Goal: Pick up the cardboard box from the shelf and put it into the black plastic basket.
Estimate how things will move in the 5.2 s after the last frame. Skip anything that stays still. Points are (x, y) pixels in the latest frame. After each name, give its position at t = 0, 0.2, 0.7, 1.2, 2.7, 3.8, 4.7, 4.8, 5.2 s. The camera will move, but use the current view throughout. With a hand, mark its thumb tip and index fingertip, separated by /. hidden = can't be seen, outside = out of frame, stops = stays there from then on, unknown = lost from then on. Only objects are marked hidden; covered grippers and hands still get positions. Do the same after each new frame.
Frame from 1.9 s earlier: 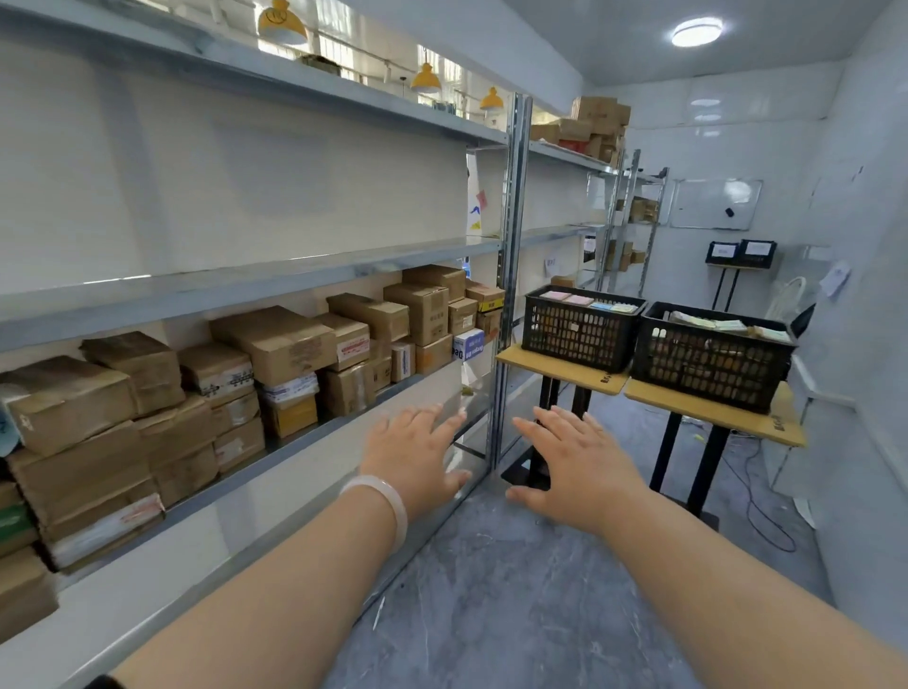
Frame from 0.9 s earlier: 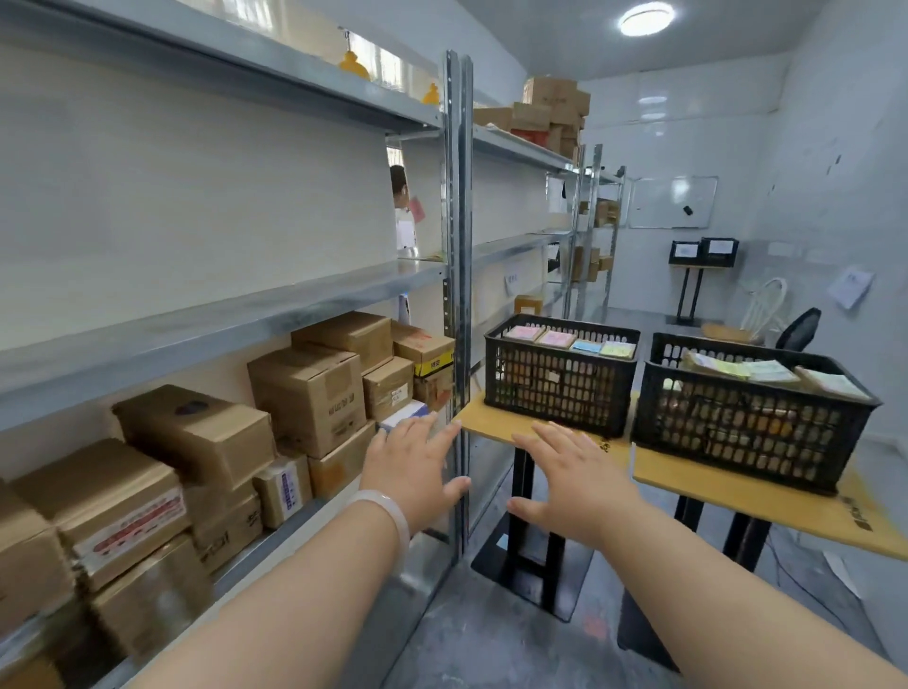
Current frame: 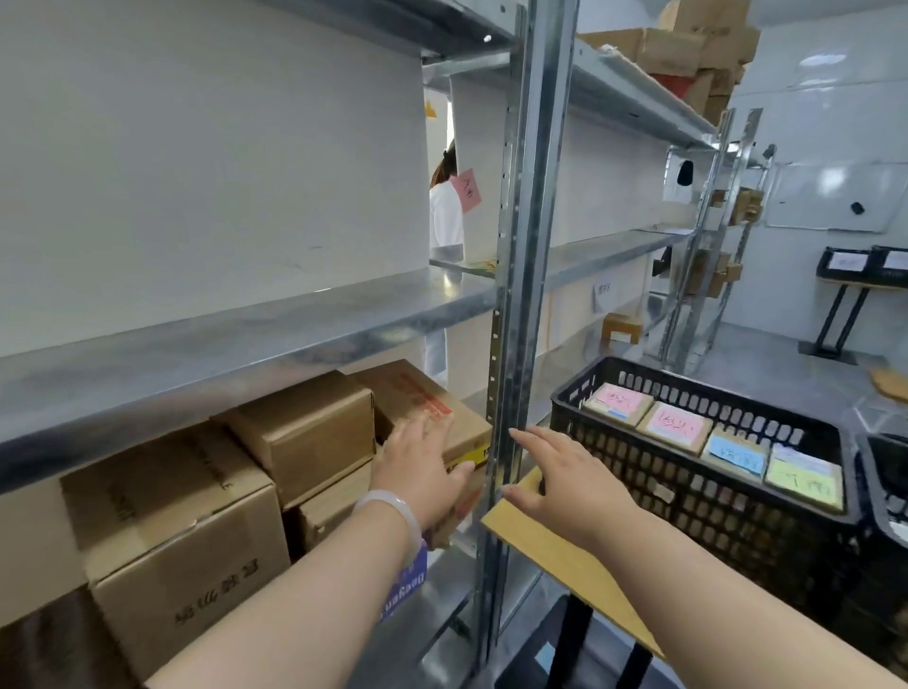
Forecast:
cardboard box with red print and yellow tape: (423, 406) (423, 406) (424, 407) (474, 410) hidden hidden hidden hidden hidden
left hand: (471, 456)/(448, 406) (458, 436)/(435, 394) (448, 417)/(407, 403) (490, 427)/(445, 409) unknown
right hand: (499, 483)/(510, 420) (480, 441)/(486, 396) (446, 410)/(442, 398) (507, 418)/(502, 386) unknown

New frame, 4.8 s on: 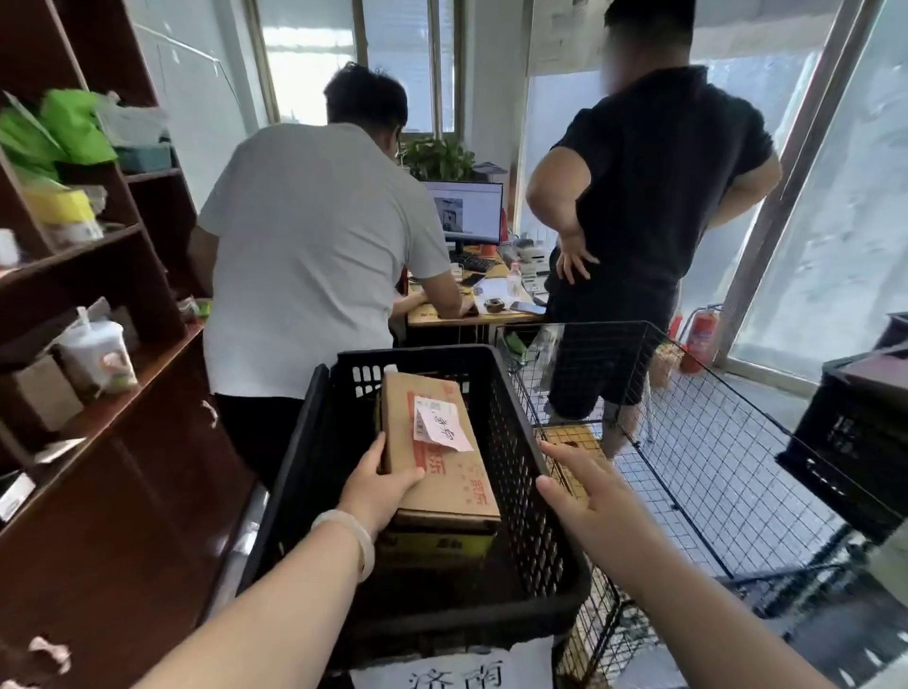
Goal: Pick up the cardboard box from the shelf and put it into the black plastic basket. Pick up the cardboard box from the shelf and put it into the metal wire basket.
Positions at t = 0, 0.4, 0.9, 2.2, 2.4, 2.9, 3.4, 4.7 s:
cardboard box with red print and yellow tape: (437, 462) (463, 487) (470, 493) hidden hidden hidden hidden hidden
left hand: (422, 467)/(385, 429) (446, 471)/(420, 444) (454, 493)/(421, 468) unknown
right hand: (540, 480)/(537, 437) (524, 448)/(535, 412) (546, 445)/(561, 425) unknown

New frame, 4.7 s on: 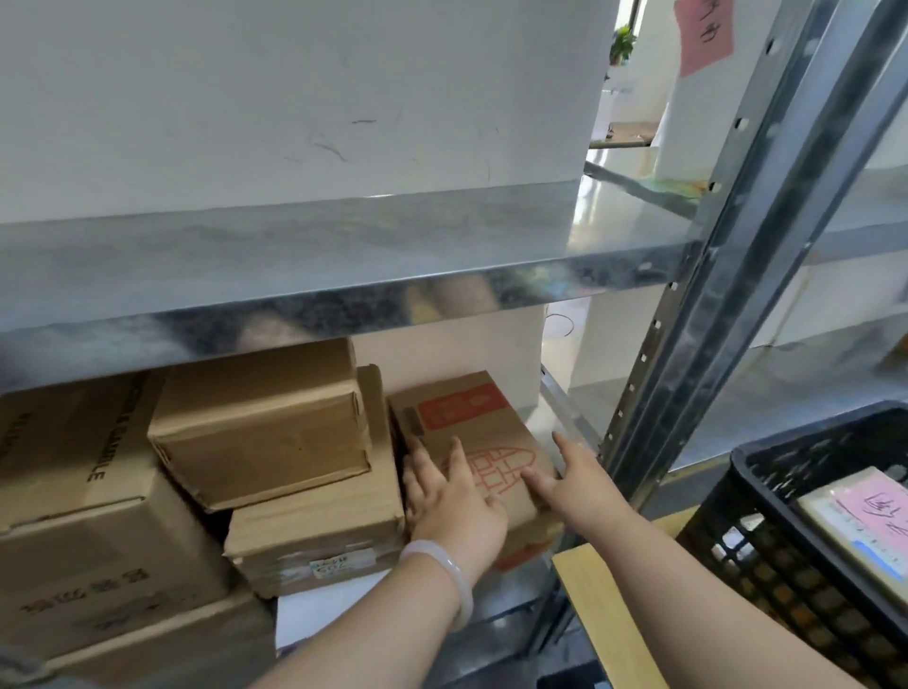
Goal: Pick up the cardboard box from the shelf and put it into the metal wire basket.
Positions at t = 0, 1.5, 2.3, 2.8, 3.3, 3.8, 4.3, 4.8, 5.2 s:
cardboard box with red emblem and green note: (475, 455) outside hidden hidden hidden hidden hidden hidden hidden

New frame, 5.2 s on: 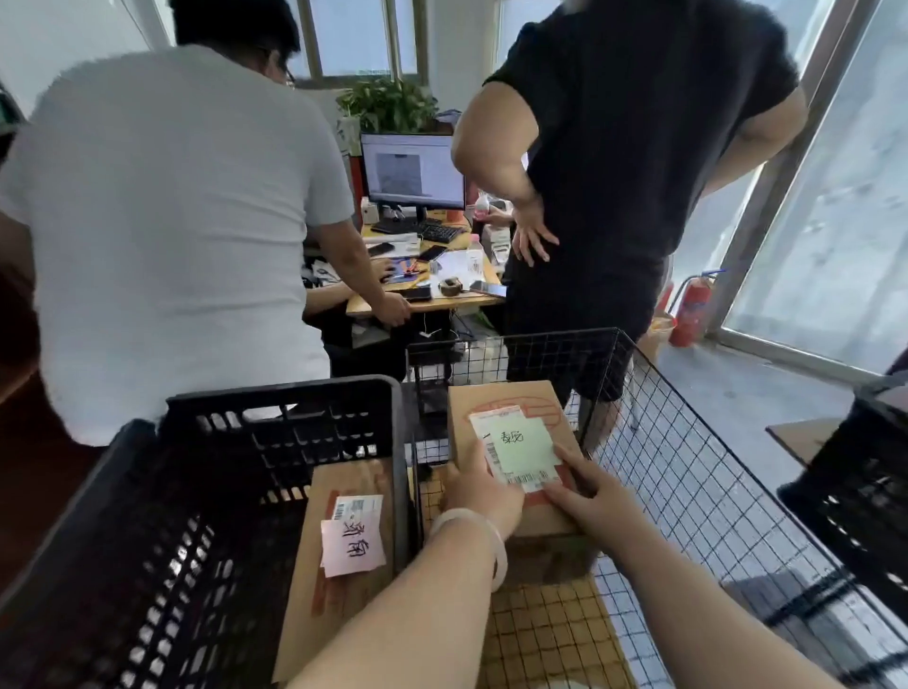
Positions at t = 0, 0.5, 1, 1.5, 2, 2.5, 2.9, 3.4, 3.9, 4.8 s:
cardboard box with red emblem and green note: (518, 469) (472, 481) (487, 466) stops
left hand: (512, 479)/(483, 436) (494, 497)/(459, 457) (542, 460)/(523, 401) outside unknown
right hand: (541, 484)/(551, 443) (494, 511)/(505, 469) (528, 506)/(553, 448) outside unknown

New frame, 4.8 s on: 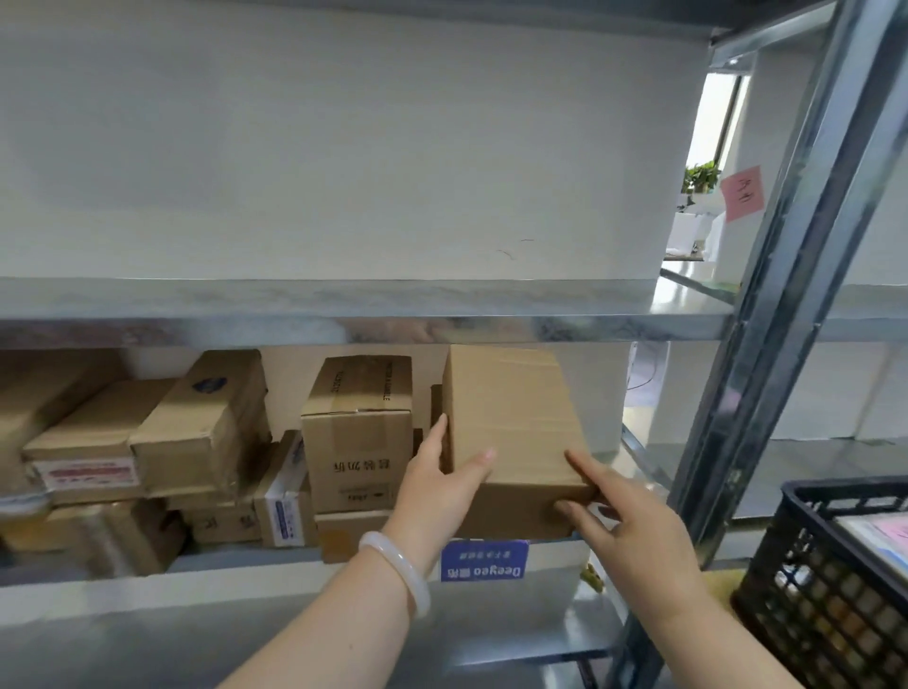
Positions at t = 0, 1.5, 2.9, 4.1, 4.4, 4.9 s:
plain cardboard box with pink note: (511, 438) outside outside outside outside outside
left hand: (491, 445)/(445, 409) outside unknown
right hand: (555, 506)/(567, 449) outside outside outside outside outside

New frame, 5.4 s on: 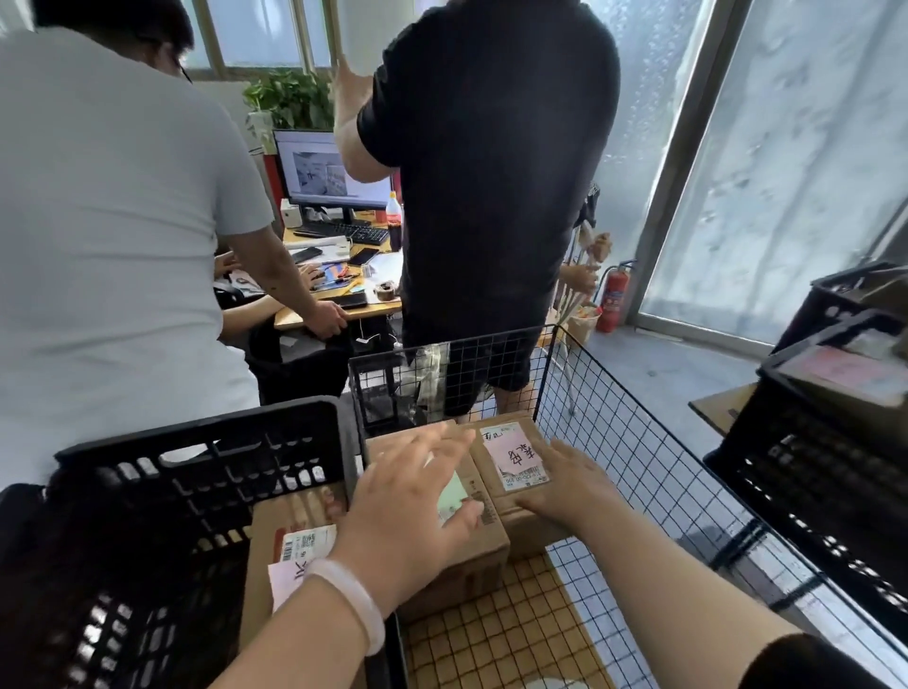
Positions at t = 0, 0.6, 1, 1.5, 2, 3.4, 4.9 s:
left hand: (478, 494)/(467, 416) outside unknown
right hand: (508, 496)/(533, 429) outside unknown

